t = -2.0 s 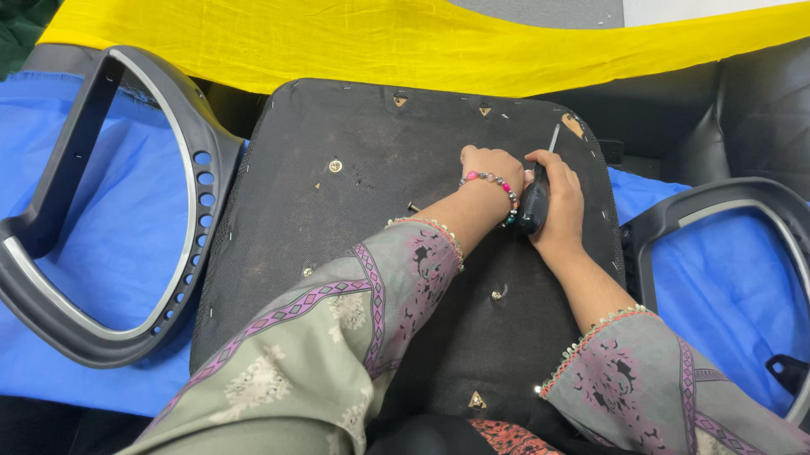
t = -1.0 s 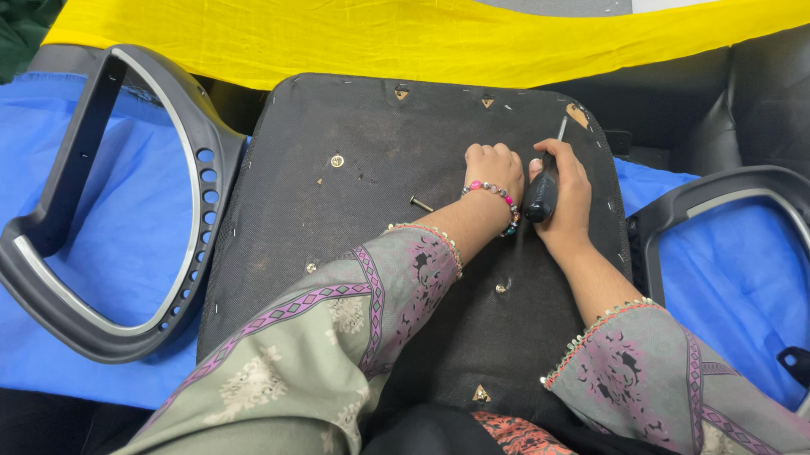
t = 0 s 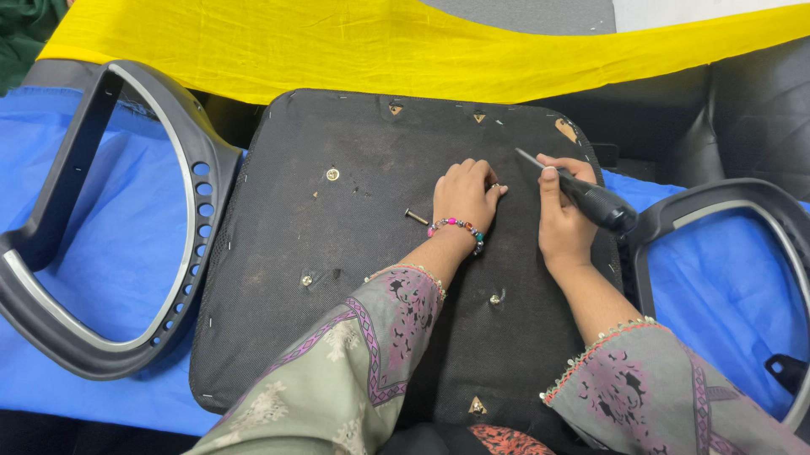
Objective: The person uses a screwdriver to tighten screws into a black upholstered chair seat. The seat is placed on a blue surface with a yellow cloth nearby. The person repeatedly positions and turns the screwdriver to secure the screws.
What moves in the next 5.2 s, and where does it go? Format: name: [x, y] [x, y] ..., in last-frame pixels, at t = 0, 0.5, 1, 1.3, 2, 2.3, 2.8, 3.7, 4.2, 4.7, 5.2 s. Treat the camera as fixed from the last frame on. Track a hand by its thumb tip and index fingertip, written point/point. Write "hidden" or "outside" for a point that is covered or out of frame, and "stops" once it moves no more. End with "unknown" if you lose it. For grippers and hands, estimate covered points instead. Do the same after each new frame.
black-handled screwdriver: [580, 192] [575, 151] [532, 134] [523, 129] [531, 112] [541, 112] [540, 110] [553, 118] [525, 122] [520, 115] [548, 118]
right hand: [545, 170]/[547, 166] [527, 151]/[531, 165] [496, 151]/[506, 158] [488, 143]/[503, 159] [525, 131]/[503, 126] [514, 135]/[522, 127] [518, 129]/[510, 120] [506, 138]/[517, 140] [505, 150]/[495, 129] [489, 146]/[508, 122] [519, 121]/[516, 134]

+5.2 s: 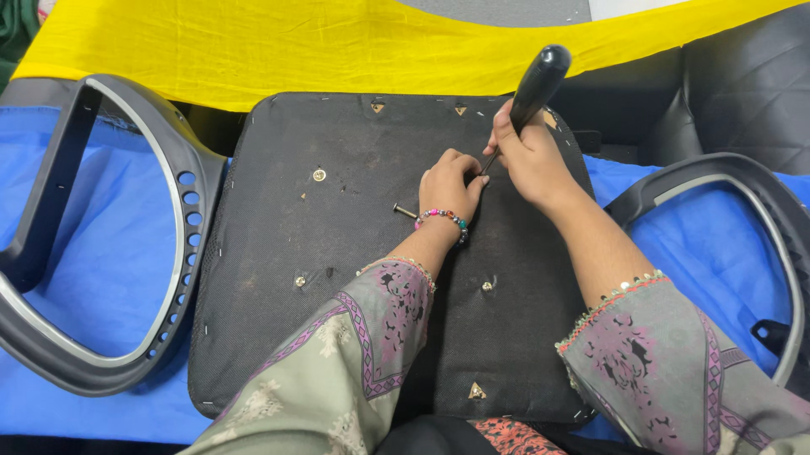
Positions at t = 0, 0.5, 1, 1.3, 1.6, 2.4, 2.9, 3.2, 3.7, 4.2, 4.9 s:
black-handled screwdriver: [524, 107] [544, 113] [506, 101] [504, 104] [476, 106] [563, 139] [523, 183] [523, 183] [527, 181] [520, 179] [522, 175]
left hand: [486, 177]/[478, 175] [489, 180]/[477, 174] [486, 178]/[479, 176] [488, 178]/[477, 177] [491, 181]/[475, 175] [486, 178]/[473, 178] [493, 176]/[481, 177] [491, 174]/[484, 173] [489, 177]/[492, 166] [490, 181]/[482, 178] [476, 186]/[474, 182]
right hand: [496, 112]/[494, 125] [494, 126]/[506, 136] [484, 125]/[486, 105] [488, 141]/[482, 117] [462, 142]/[474, 117] [509, 129]/[543, 125] [496, 173]/[503, 152] [500, 171]/[504, 152] [505, 169]/[508, 151] [499, 166]/[502, 151] [501, 162]/[513, 140]

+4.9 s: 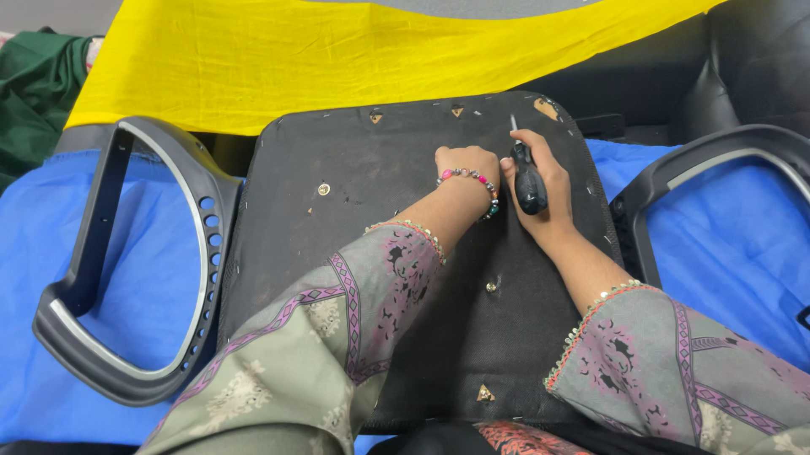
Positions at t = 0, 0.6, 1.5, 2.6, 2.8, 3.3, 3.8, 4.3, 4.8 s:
black-handled screwdriver: [525, 172] [527, 173] [526, 177] [560, 140] [546, 123] [515, 110] [509, 108] [491, 98] [493, 105]
left hand: [483, 186]/[482, 182] [490, 184]/[481, 184] [489, 175]/[477, 182] [490, 180]/[476, 176] [489, 180]/[480, 178] [489, 180]/[479, 178] [488, 178]/[480, 171] [486, 180]/[478, 165] [489, 181]/[480, 176]
right hand: [503, 161]/[514, 138] [504, 160]/[517, 142] [502, 165]/[520, 146] [517, 148]/[526, 141] [502, 137]/[511, 133] [478, 130]/[489, 134] [474, 129]/[493, 140] [472, 106]/[468, 118] [473, 136]/[478, 126]

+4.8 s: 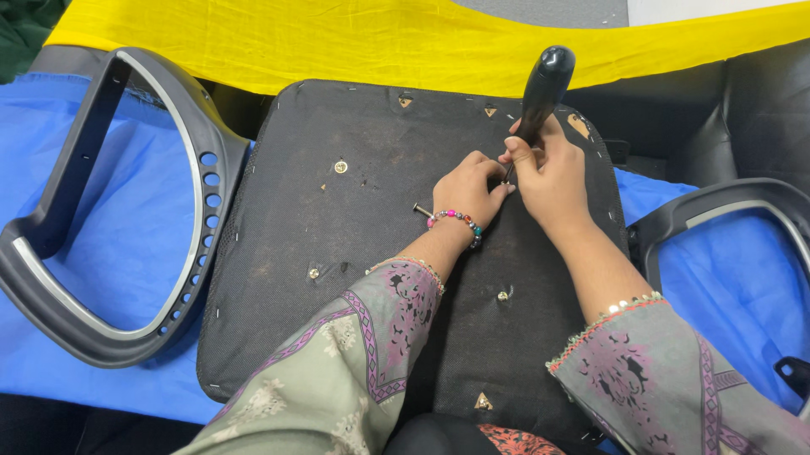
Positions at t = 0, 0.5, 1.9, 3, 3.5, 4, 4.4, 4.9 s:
black-handled screwdriver: [535, 109] [553, 116] [533, 121] [526, 115] [547, 111] [556, 106] [553, 112] [536, 120]
right hand: [508, 138]/[515, 129] [508, 137]/[526, 125] [504, 131]/[521, 132] [500, 150]/[501, 136] [510, 133]/[524, 131] [534, 133]/[533, 119] [522, 137]/[539, 126] [503, 139]/[512, 121]

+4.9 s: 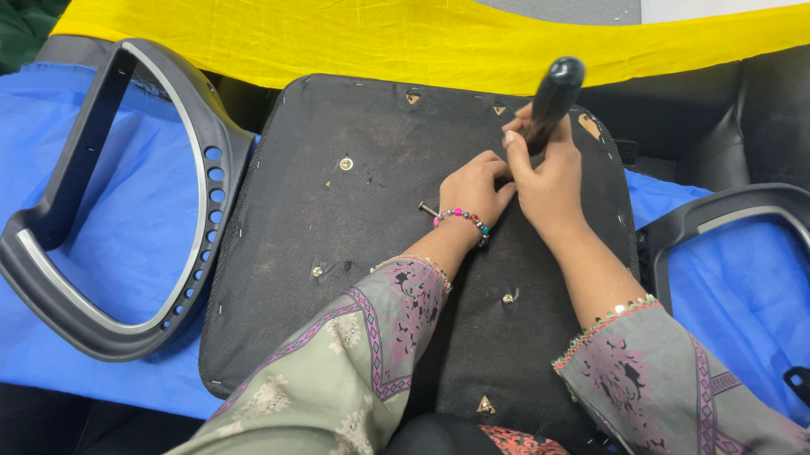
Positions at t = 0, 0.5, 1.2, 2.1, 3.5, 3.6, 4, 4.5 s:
black-handled screwdriver: [545, 116] [551, 102] [556, 103] [537, 192] [554, 192] [553, 192] [555, 196] [556, 198]
right hand: [512, 136]/[521, 117] [535, 142]/[525, 126] [530, 119]/[522, 127] [517, 191]/[524, 160] [537, 188]/[543, 155] [536, 190]/[541, 159] [537, 195]/[543, 161] [536, 194]/[555, 154]

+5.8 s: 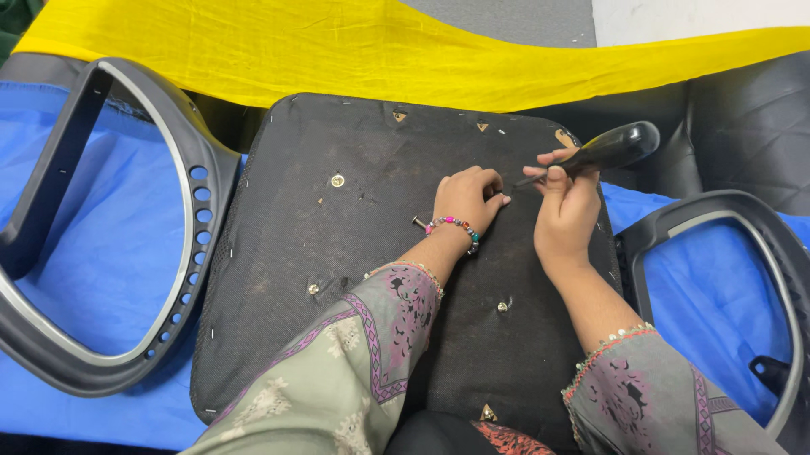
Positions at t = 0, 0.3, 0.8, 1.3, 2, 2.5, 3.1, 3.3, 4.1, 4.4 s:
black-handled screwdriver: [591, 154] [586, 133] [559, 132] [568, 135] [561, 126] [569, 131] [552, 130] [556, 128] [550, 131] [542, 135]
right hand: [554, 165]/[556, 154] [549, 147]/[565, 135] [526, 151]/[538, 137] [522, 143]/[537, 145] [529, 151]/[527, 145] [523, 141]/[536, 148] [525, 165]/[527, 139] [525, 159]/[538, 142] [510, 158]/[515, 144] [520, 174]/[514, 153]

